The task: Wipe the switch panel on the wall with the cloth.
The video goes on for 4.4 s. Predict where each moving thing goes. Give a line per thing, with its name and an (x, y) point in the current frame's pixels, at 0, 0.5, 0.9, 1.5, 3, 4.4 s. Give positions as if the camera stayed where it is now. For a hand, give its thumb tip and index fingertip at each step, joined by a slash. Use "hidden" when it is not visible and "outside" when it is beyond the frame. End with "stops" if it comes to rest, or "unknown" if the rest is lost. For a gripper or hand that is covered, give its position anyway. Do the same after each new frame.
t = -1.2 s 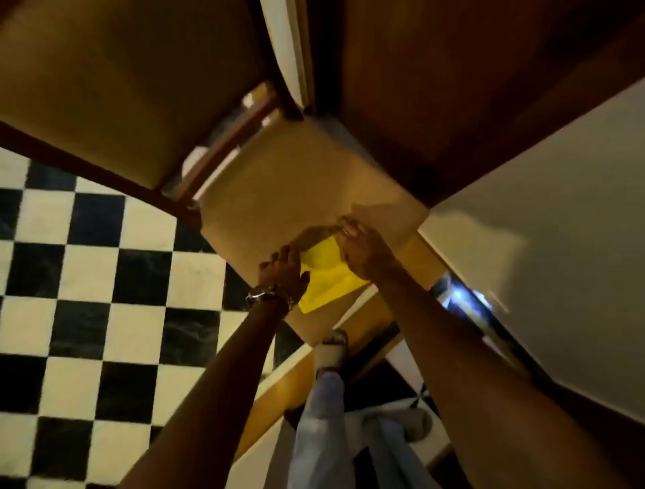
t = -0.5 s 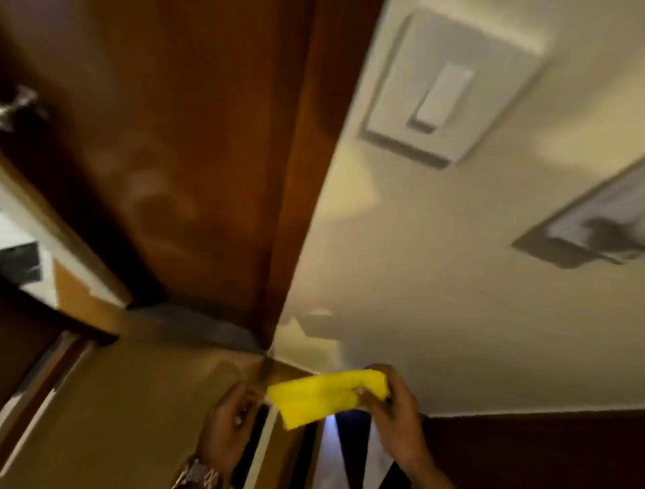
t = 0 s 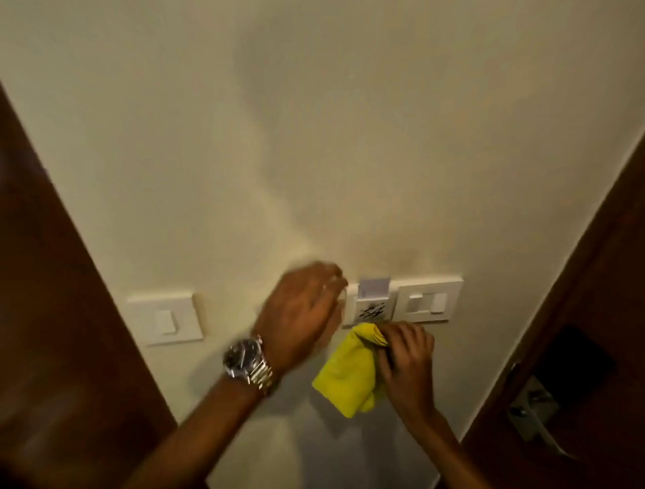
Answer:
yellow cloth: (351, 370) (371, 331) (369, 338) (368, 341) (370, 329) (380, 307)
left hand: (338, 297)/(337, 280) (337, 125)/(327, 50) (334, 121)/(325, 49) stops
right hand: (383, 344)/(380, 328) (352, 331)/(370, 319) (349, 335)/(364, 318) (344, 346)/(363, 319) (360, 326)/(384, 308) (344, 300)/(374, 276)

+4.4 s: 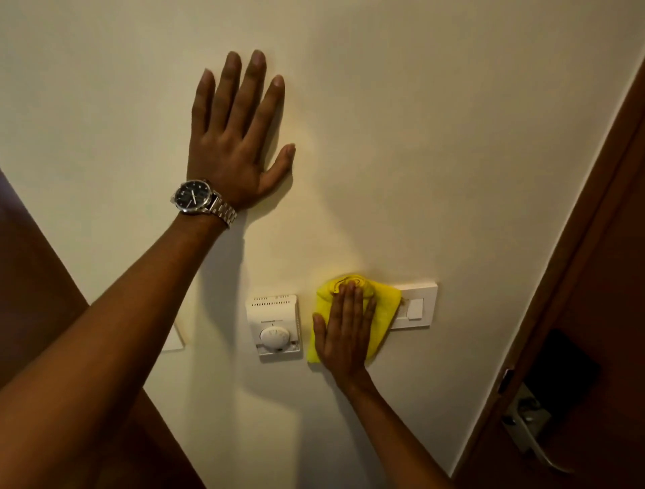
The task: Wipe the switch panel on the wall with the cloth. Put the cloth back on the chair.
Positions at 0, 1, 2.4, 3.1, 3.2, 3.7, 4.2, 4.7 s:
yellow cloth: (354, 315) (347, 336) (349, 329) (357, 319) (356, 327) (316, 405) outside outside
left hand: (285, 134)/(264, 68) (287, 134)/(266, 69) (286, 135)/(265, 72) (284, 135)/(264, 72) (284, 137)/(265, 75) (269, 232)/(249, 185) outside/(192, 486) outside
right hand: (319, 309)/(346, 284) (318, 332)/(331, 308) (325, 319)/(348, 297) (324, 313)/(351, 290) (326, 319)/(354, 298) (320, 385)/(337, 363) (202, 438)/(213, 434) outside

